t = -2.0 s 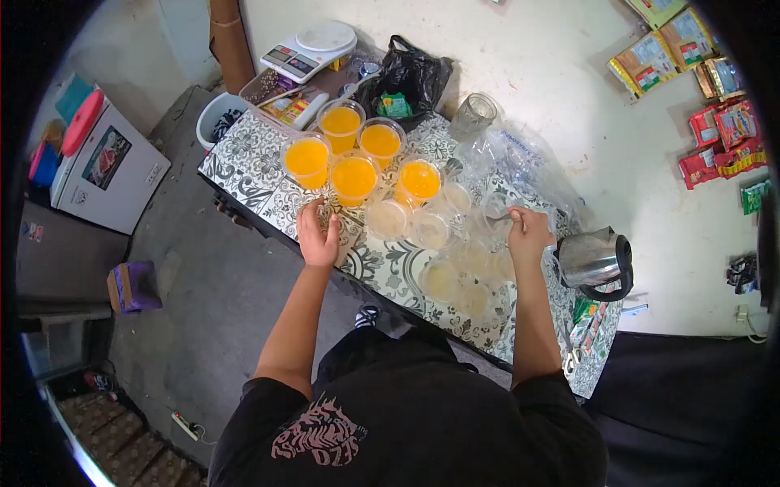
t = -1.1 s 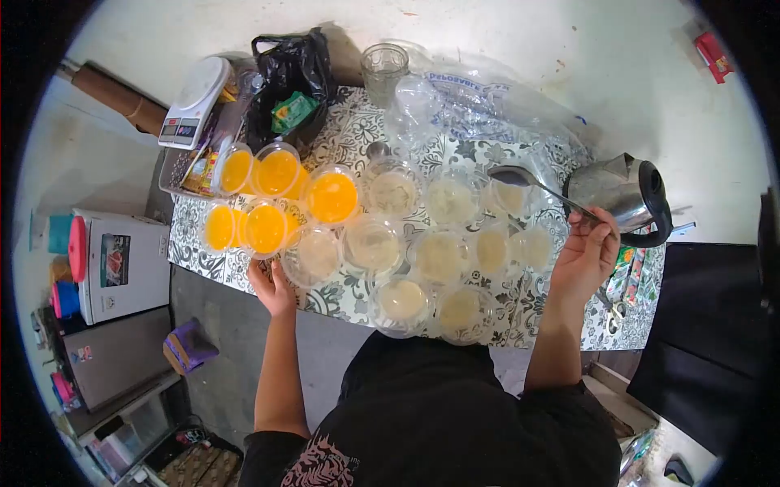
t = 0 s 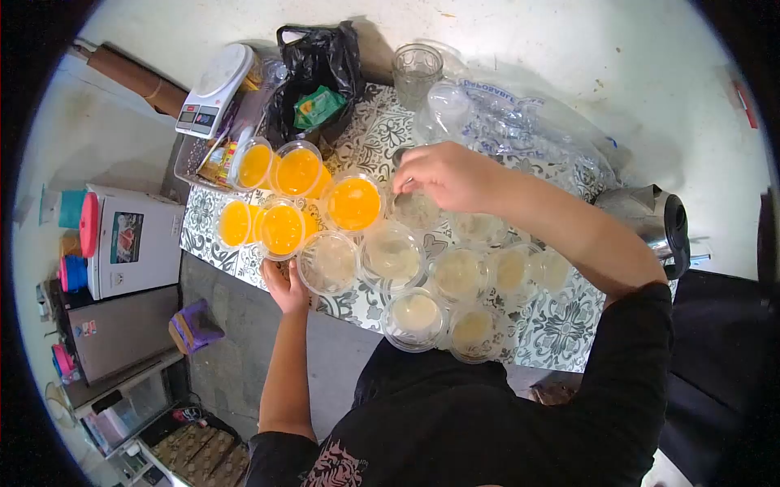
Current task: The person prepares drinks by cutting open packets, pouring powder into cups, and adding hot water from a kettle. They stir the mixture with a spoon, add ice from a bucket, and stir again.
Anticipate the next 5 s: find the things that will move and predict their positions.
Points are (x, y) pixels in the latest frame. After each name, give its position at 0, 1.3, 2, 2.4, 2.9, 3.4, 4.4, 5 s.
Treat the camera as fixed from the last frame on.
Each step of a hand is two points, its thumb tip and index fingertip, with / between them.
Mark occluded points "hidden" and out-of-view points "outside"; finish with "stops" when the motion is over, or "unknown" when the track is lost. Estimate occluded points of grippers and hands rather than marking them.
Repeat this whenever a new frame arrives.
metal spoon: (401, 202) (360, 311) (350, 306) (248, 357) (245, 340) (280, 324) hidden (418, 387)
left hand: (291, 261)/(277, 254) (297, 260)/(276, 253) (298, 262)/(279, 254) (301, 265)/(282, 253) (303, 280)/(292, 263) (304, 275)/(296, 261) (294, 274)/(296, 268) (316, 374)/(312, 363)
right hand: (422, 184)/(404, 190) (398, 315)/(380, 319) (406, 278)/(385, 275) (411, 260)/(396, 252) (334, 291)/(308, 289) (329, 282)/(316, 282) (324, 336)/(319, 334) (461, 393)/(459, 401)

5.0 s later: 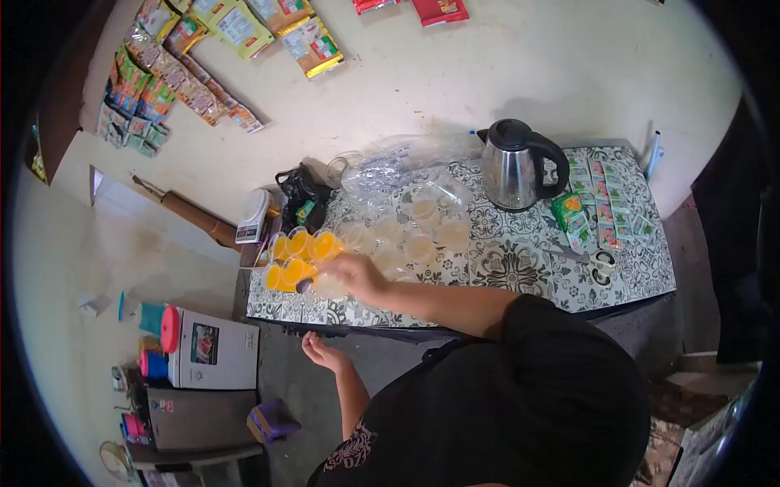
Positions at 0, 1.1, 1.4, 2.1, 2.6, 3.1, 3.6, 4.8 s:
metal spoon: (316, 276) (618, 222) (612, 213) stops
stack of clear plastic cups: (451, 192) (445, 192) (435, 192) (428, 162) (562, 266) (570, 298) (596, 289) (505, 316)
left hand: (311, 340)/(310, 334) (443, 173)/(430, 167) (434, 170)/(425, 169) (411, 142)/(400, 142) (545, 278)/(545, 276) (581, 321)/(585, 310) (600, 314)/(607, 303) (491, 312)/(493, 310)
right hand: (332, 273)/(322, 268) (629, 225)/(640, 221) (643, 231)/(656, 227) (667, 228)/(673, 212) (579, 280)/(566, 228) (584, 328)/(557, 280) (609, 317)/(582, 270) (508, 340)/(490, 308)

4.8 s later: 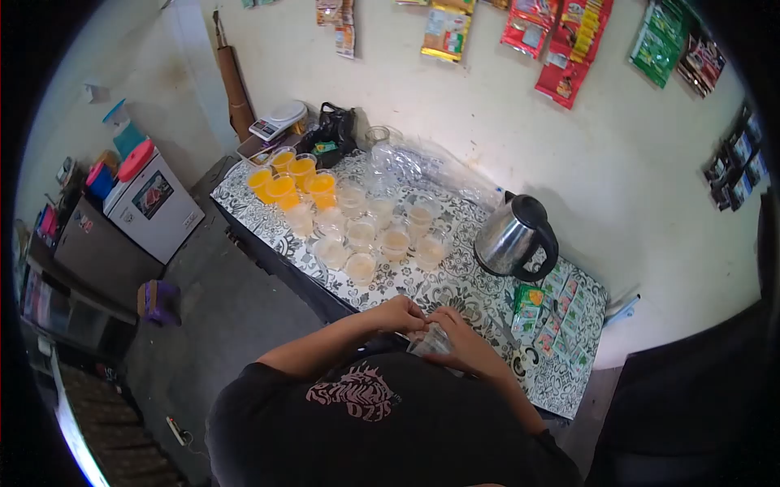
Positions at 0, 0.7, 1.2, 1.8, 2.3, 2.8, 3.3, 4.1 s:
stack of clear plastic cups: (430, 341) (426, 341) (445, 306) (464, 335) (455, 323) (437, 296) (381, 244) (451, 226)
clear plastic cup: hidden hidden hidden hidden hidden (466, 315) (486, 229) (448, 304)
left hand: (425, 329)/(426, 328) (413, 340)/(421, 339) (444, 305)/(450, 302) (459, 329)/(467, 327) (449, 324)/(457, 327) (430, 276)/(433, 280) (371, 227)/(381, 230) (437, 328)/(442, 281)
right hand: (428, 357)/(430, 323) (418, 354)/(417, 336) (449, 329)/(454, 298) (465, 350)/(468, 322) (461, 347)/(464, 323) (476, 346)/(484, 297) (474, 250)/(504, 227) (571, 326)/(579, 322)

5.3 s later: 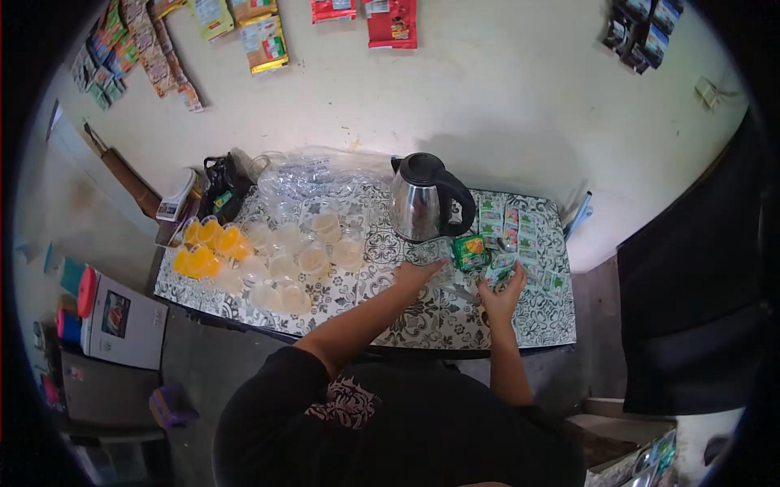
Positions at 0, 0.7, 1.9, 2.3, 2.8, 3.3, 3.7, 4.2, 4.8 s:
clear plastic cup: (424, 257) (385, 291) (391, 303) stops
green and white drink powder sachet: (500, 273) (407, 278) (389, 278) (386, 278) (389, 276) (391, 271) (391, 267) (392, 265) (388, 276)
left hand: (443, 264)/(406, 268) (392, 312)/(368, 280) (381, 289)/(371, 286) (380, 289)/(369, 288) (378, 286)/(369, 283) (381, 282)/(370, 281) (380, 281)/(370, 281) (381, 278)/(373, 274) (379, 285)/(374, 277)
right hand: (486, 281)/(518, 261) (424, 297)/(415, 258) (398, 288)/(402, 266) (394, 286)/(399, 271) (398, 284)/(401, 271) (399, 279)/(404, 266) (400, 274)/(401, 264) (396, 277)/(398, 262) (395, 283)/(398, 272)

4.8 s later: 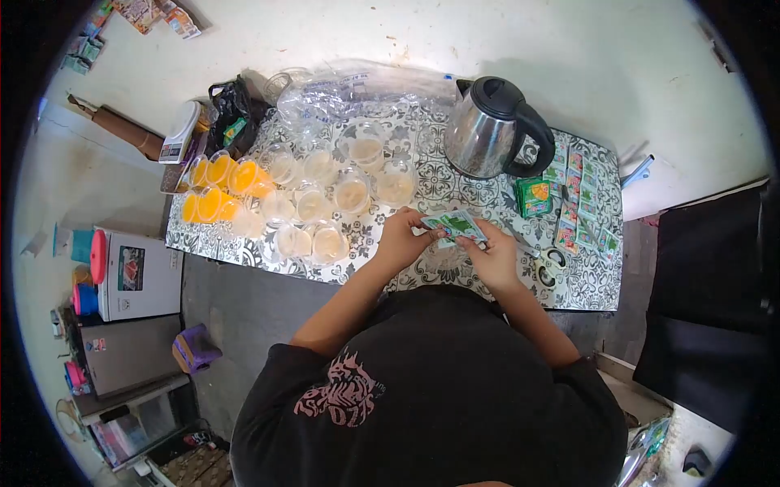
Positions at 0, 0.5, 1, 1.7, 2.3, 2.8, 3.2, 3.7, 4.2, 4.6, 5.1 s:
green and white drink powder sachet: (453, 226) (454, 225) (454, 226) (454, 226) (456, 214) (510, 195) (502, 215) (515, 236) (539, 216) stops
left hand: (440, 235)/(434, 224) (443, 235)/(436, 225) (444, 237)/(437, 227) (444, 237)/(435, 228) (446, 231)/(432, 228) (490, 201)/(483, 176) (488, 224)/(479, 215) (504, 249)/(492, 234) (445, 246)/(449, 248) (409, 275)/(392, 239) (451, 265)/(435, 219)
right hand: (462, 237)/(466, 222) (461, 237)/(466, 219) (461, 237)/(467, 220) (461, 238)/(465, 221) (462, 232)/(465, 212) (490, 213)/(491, 188) (500, 234)/(495, 220) (517, 251)/(515, 239) (551, 220)/(555, 213) (548, 170)/(559, 160) (550, 135)/(547, 149)

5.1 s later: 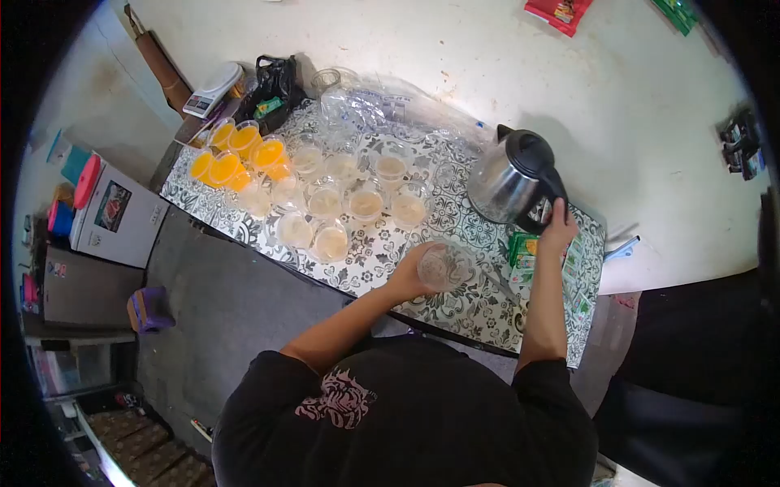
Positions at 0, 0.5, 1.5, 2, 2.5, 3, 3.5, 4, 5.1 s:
clear plastic cup: (444, 267) (442, 268) (445, 290) (444, 285) (440, 281) (437, 278) (438, 254) (421, 250) (485, 296)
steel electric kettle with black handle: (514, 180) (552, 262) (502, 304) (512, 291) (512, 290) (511, 292) (530, 268) (511, 192) (535, 198)
left hand: (444, 291)/(441, 247) (439, 295)/(439, 240) (435, 318)/(447, 262) (433, 312)/(444, 256) (431, 310)/(440, 254) (426, 310)/(439, 254) (434, 282)/(437, 227) (429, 280)/(418, 226) (492, 328)/(495, 276)
right hand: (559, 198)/(552, 210) (612, 269)/(631, 270) (532, 325)/(603, 307) (556, 300)/(610, 291) (559, 294)/(615, 284) (561, 290)/(620, 284) (594, 225)/(607, 251) (558, 181)/(549, 205) (576, 292)/(574, 300)

